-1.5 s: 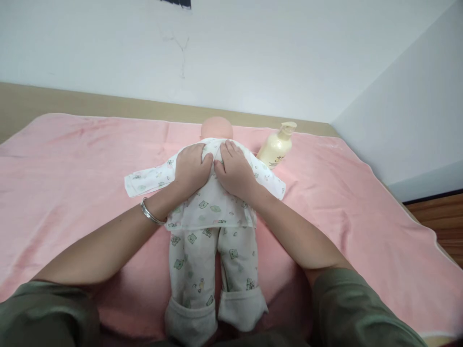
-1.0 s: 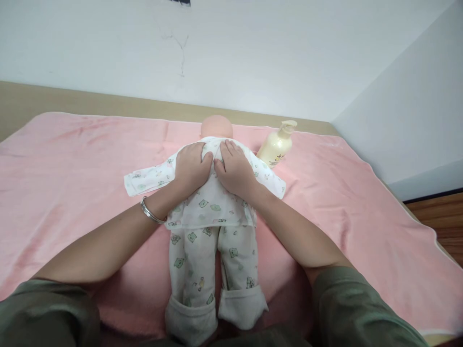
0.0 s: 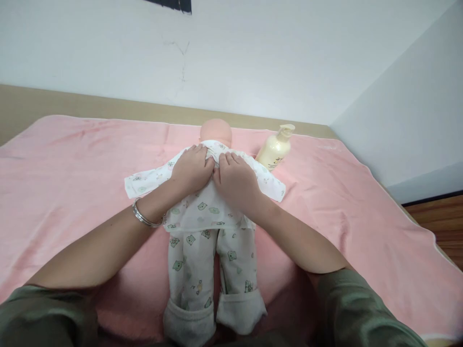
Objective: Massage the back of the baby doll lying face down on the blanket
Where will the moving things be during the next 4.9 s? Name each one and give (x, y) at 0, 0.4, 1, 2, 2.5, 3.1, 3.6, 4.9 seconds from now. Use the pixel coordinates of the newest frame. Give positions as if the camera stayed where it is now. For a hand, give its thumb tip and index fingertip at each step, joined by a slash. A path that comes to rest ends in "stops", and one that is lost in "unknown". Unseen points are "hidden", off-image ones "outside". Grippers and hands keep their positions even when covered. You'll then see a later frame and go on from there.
left hand: (208, 157)/(209, 162) (214, 165)/(215, 164) (211, 167)/(212, 173) (208, 159)/(208, 165) (209, 154)/(210, 153) stops
right hand: (216, 167)/(216, 163) (222, 154)/(220, 148) (219, 155)/(221, 149) (219, 164)/(219, 154) (218, 158)/(218, 148) (216, 160)/(212, 146) (217, 162)/(213, 148) (264, 124)/(256, 93)

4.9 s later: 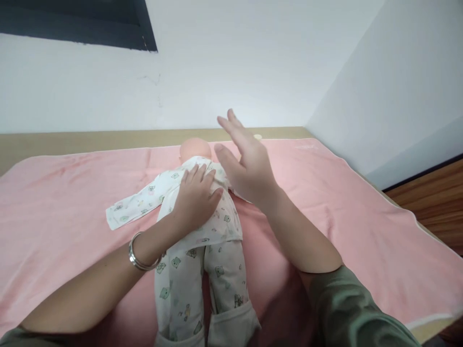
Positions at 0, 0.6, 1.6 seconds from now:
right hand: (221, 142)/(212, 117) (230, 134)/(231, 137) (234, 134)/(233, 134)

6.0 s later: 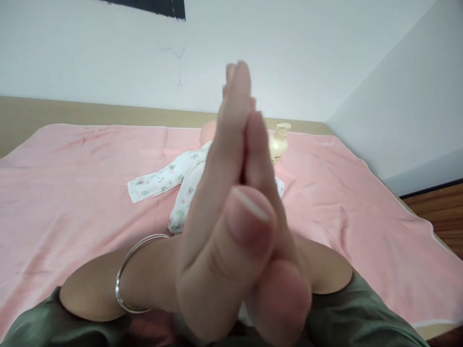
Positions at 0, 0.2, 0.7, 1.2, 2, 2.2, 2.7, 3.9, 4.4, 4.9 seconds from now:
baby doll in white patterned pajamas: (187, 204) (187, 204) (187, 204) (187, 204) (218, 213) stops

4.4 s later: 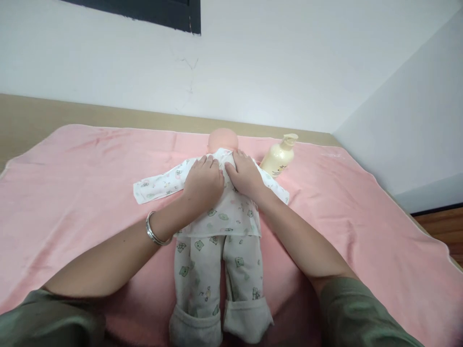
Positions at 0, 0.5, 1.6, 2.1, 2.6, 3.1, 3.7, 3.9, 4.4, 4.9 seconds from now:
left hand: (218, 169)/(218, 172) (218, 167)/(216, 171) (215, 162)/(217, 162) (216, 164)/(221, 162) (215, 162)/(219, 156) (217, 170)/(219, 158) (217, 168)/(217, 169) (220, 175)/(222, 178) (220, 173)/(220, 171) (218, 167)/(219, 170)
right hand: (228, 160)/(229, 158) (226, 165)/(227, 161) (222, 175)/(220, 162) (223, 176)/(220, 164) (223, 166)/(224, 152) (222, 169)/(222, 153) (227, 169)/(226, 157) (228, 164)/(229, 158) (227, 163)/(229, 163) (228, 169)/(226, 168)

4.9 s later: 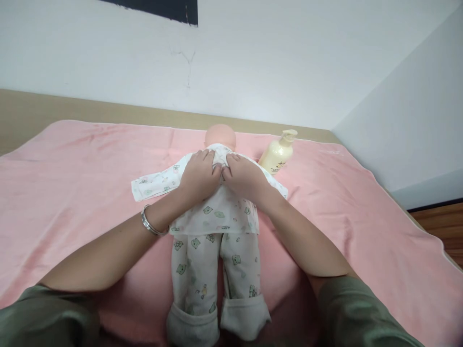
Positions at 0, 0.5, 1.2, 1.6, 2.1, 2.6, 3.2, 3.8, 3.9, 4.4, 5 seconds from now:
left hand: (216, 164)/(217, 166) (214, 159)/(214, 162) (214, 160)/(214, 151) (218, 169)/(221, 171) (219, 166)/(218, 176) (214, 164)/(215, 171) (215, 159)/(215, 163) (210, 157)/(216, 157) (212, 158)/(217, 155) (213, 158)/(215, 151) (212, 157)/(214, 151)
right hand: (225, 165)/(224, 165) (221, 173)/(218, 166) (224, 160)/(223, 153) (226, 162)/(225, 164) (226, 163)/(222, 164) (222, 170)/(216, 165) (220, 168)/(219, 155) (216, 176)/(215, 158) (220, 167)/(219, 153) (221, 162)/(224, 147) (221, 162)/(224, 147)

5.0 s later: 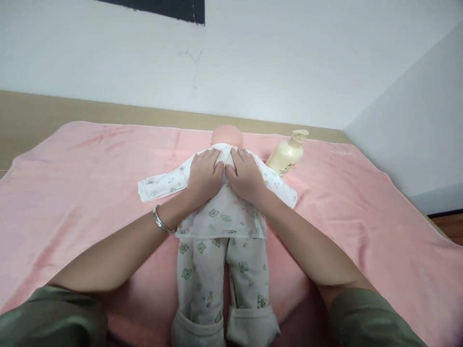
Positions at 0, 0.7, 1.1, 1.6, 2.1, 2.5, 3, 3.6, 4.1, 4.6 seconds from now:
left hand: (219, 159)/(221, 152) (218, 160)/(220, 164) (223, 166)/(227, 163) (222, 166)/(224, 164) (223, 165)/(224, 170) (220, 162)/(224, 160) (219, 162)/(219, 153) (218, 164)/(221, 160) stops
right hand: (227, 164)/(231, 149) (228, 175)/(224, 164) (231, 164)/(233, 157) (230, 161)/(233, 154) (233, 162)/(230, 165) (229, 165)/(229, 154) (231, 164)/(225, 154) (235, 160)/(227, 147) (231, 160)/(224, 145) (226, 166)/(222, 153)

